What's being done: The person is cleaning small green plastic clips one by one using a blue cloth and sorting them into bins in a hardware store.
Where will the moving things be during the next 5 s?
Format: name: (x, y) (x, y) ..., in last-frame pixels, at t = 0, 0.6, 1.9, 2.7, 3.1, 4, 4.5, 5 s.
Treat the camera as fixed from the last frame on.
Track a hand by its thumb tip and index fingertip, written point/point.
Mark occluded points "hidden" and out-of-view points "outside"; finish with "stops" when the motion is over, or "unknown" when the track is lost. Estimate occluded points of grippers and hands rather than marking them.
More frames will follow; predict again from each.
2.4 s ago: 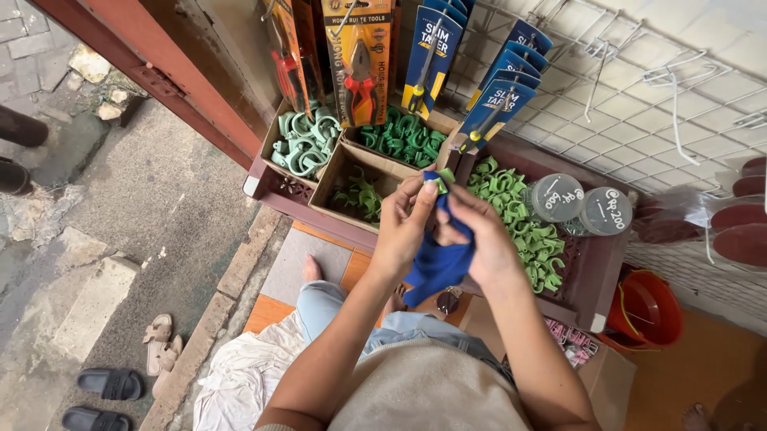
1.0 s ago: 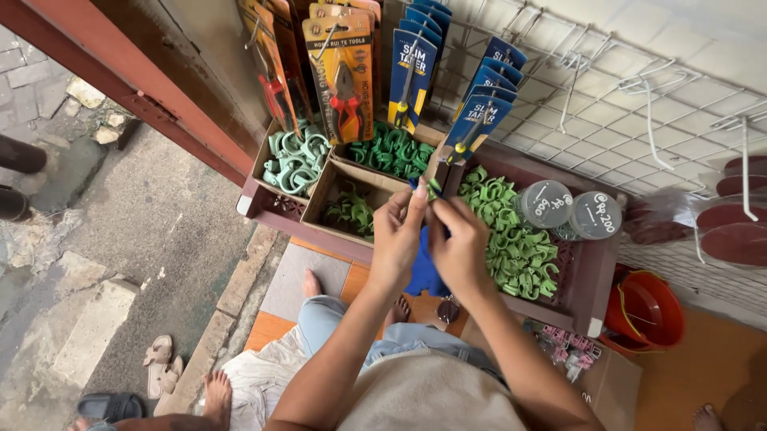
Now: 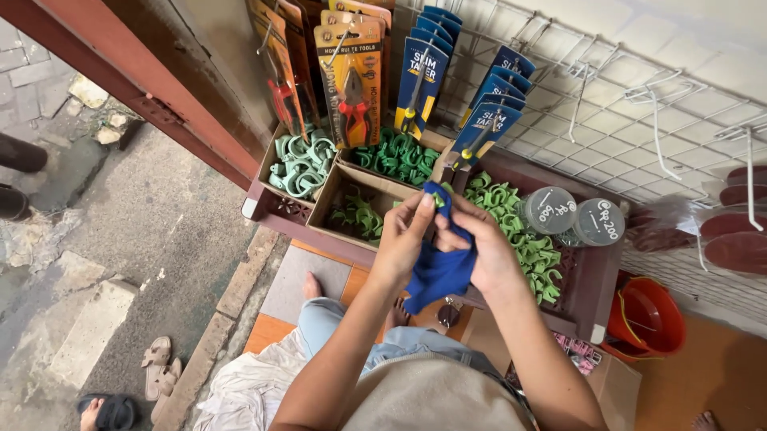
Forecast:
blue cloth: (440, 263) (439, 268) (445, 261) (457, 272) (440, 280) (433, 277) (435, 267) (430, 265)
light green plastic clip: (440, 196) (440, 197) (447, 195) (453, 205) (454, 218) (426, 212) (424, 198) (427, 190)
left hand: (433, 193)/(444, 194) (435, 193)/(447, 204) (445, 195)/(443, 190) (465, 217)/(452, 184) (442, 220)/(451, 199) (423, 216)/(430, 205) (430, 214)/(436, 194) (426, 209)/(436, 202)
right hand: (452, 211)/(440, 187) (449, 224)/(440, 194) (463, 218)/(443, 216) (470, 217)/(460, 207) (465, 217)/(450, 206) (440, 201)/(430, 194) (437, 193)/(434, 188) (436, 212)/(431, 209)

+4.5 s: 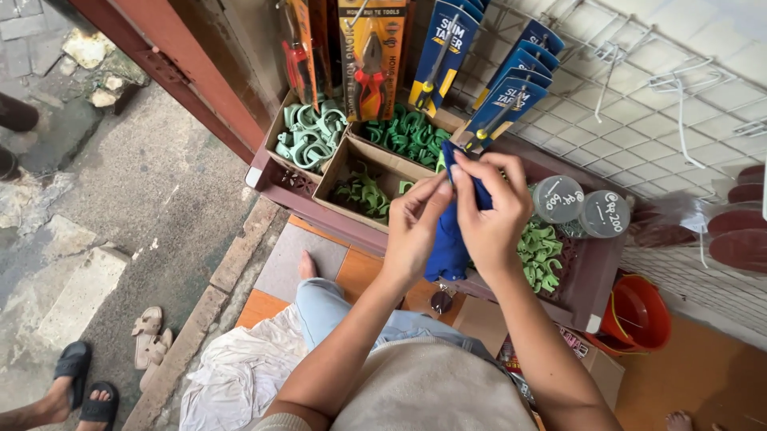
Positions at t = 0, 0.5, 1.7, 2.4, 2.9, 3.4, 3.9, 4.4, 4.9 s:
blue cloth: (448, 239) (444, 238) (472, 249) (468, 241) (456, 243) (465, 249) (464, 249) (463, 254) (435, 253)
light green plastic clip: (442, 169) (446, 162) hidden (469, 194) (467, 196) (464, 197) (463, 199) (454, 191) (436, 180)
left hand: (447, 185)/(454, 166) (444, 180)/(453, 174) (462, 198)/(469, 194) (465, 198)/(473, 198) (457, 197)/(466, 199) (454, 205)/(465, 212) (447, 204)/(463, 209) (449, 198)/(458, 200) (429, 192)/(439, 189)
right hand: (456, 164)/(454, 159) (453, 184)/(450, 180) (471, 189)/(468, 180) (482, 177)/(478, 177) (463, 193)/(457, 189) (468, 181)/(463, 176) (477, 195)/(466, 192) (467, 187)/(457, 184) (456, 201)/(452, 189)

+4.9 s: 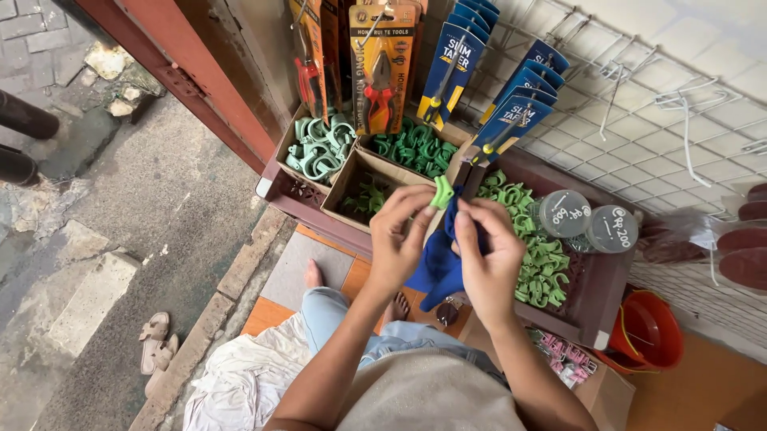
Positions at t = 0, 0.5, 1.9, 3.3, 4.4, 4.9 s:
blue cloth: (439, 263) (451, 256) (461, 263) (455, 258) (546, 286) (609, 330)
light green plastic clip: (441, 192) (461, 203) (456, 187) (459, 209) hidden hidden
left hand: (433, 203)/(443, 201) (450, 215)/(459, 211) (444, 202)/(452, 198) (451, 214)/(460, 209) (385, 200)/(372, 193) (466, 264)/(467, 260)
right hand: (460, 212)/(457, 201) (474, 192)/(466, 177) (492, 200)/(474, 185) (472, 200)/(464, 174) (636, 259)/(647, 236) (726, 321)/(727, 314)

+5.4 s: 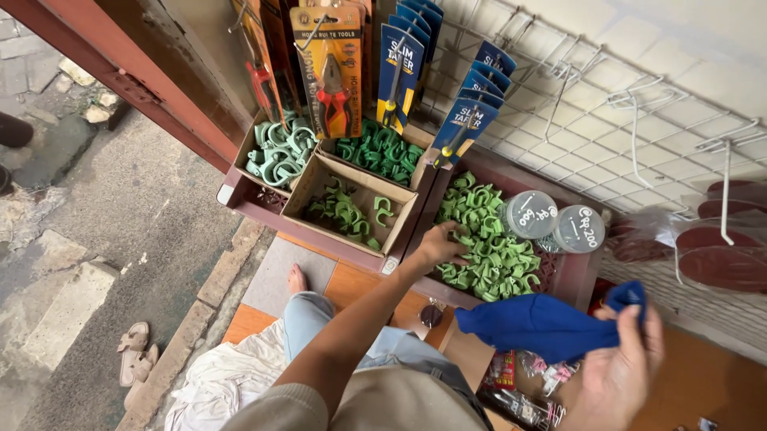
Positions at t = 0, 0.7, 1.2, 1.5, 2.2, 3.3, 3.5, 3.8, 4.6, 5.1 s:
blue cloth: (545, 326) (444, 289) (390, 280) (385, 277) (387, 278) (389, 277) (390, 275) (393, 275) (389, 278) (376, 284)
light green plastic clip: hidden hidden (401, 227) (388, 220) (394, 218) (390, 199) (401, 203) (404, 202) (391, 217) (374, 218)
left hand: (464, 253)/(467, 234) (454, 255)/(454, 225) (410, 230)/(407, 212) (398, 220)/(394, 214) (400, 220)/(397, 218) (392, 197)/(391, 192) (406, 205)/(402, 199) (410, 205)/(407, 193) (389, 230)/(394, 207) (372, 229)/(380, 210)
right hand: (632, 311)/(641, 296) (469, 248)/(465, 244) (409, 229)/(403, 216) (400, 232)/(384, 224) (399, 233)/(379, 221) (400, 221)/(394, 215) (407, 213)/(398, 212) (407, 216)/(394, 210) (403, 239)/(391, 220) (386, 247)/(377, 232)

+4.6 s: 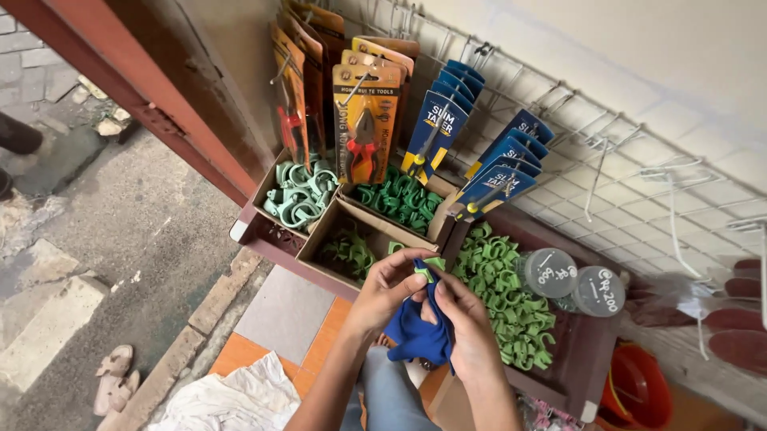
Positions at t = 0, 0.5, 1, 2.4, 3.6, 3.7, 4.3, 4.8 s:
blue cloth: (419, 329) (402, 332) (385, 332) (403, 315) (408, 344) (402, 336) (405, 325) (406, 318)
light green plastic clip: (430, 267) (407, 262) (400, 270) (413, 283) (416, 284) (417, 285) (423, 278) (415, 281)
left hand: (427, 281)/(434, 257) (405, 274)/(414, 255) (402, 282)/(409, 261) (414, 293)/(411, 274) (417, 295)/(423, 270) (418, 295)/(425, 272) (425, 289)/(423, 274) (416, 289)/(416, 277)
right hand: (438, 290)/(425, 266) (416, 293)/(406, 275) (404, 293)/(395, 276) (424, 289)/(422, 269) (436, 300)/(418, 289) (424, 305)/(415, 290) stops

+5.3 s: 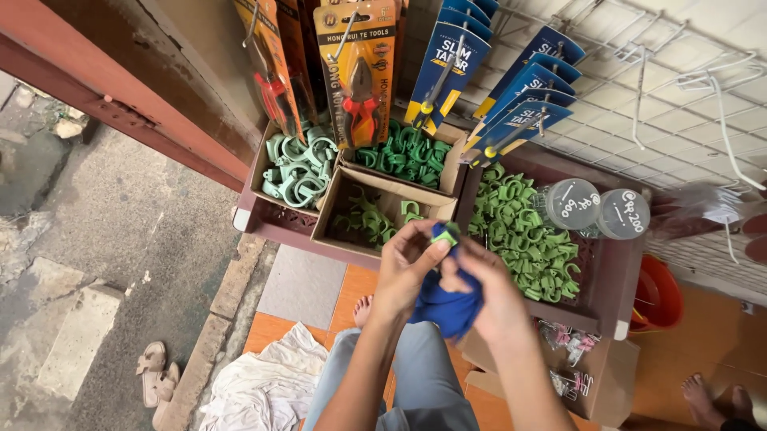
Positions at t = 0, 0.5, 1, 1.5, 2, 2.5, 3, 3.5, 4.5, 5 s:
blue cloth: (446, 299) (443, 282) (460, 297) (444, 296) (448, 309) (454, 296) (461, 283) (480, 311) (470, 311) (472, 300)
light green plastic clip: (445, 237) (448, 226) (457, 229) (459, 214) (465, 216) (467, 206) (469, 199) (433, 194) (465, 185) hidden
left hand: (455, 243)/(448, 227) (455, 228)/(444, 229) (469, 233)/(460, 220) (466, 220)/(452, 220) (474, 221)/(466, 218) (474, 211)/(465, 211) (473, 205)/(470, 199) (424, 189)/(434, 174) (451, 198)/(469, 204) (472, 223)/(486, 243)
right hand: (457, 252)/(445, 236) (462, 236)/(452, 226) (484, 235)/(478, 238) (472, 236)/(457, 228) (470, 242)/(457, 223) (472, 236)/(463, 213) (495, 213)/(485, 202) (510, 242)/(499, 209) (479, 224)/(469, 211) (477, 218)/(469, 203)

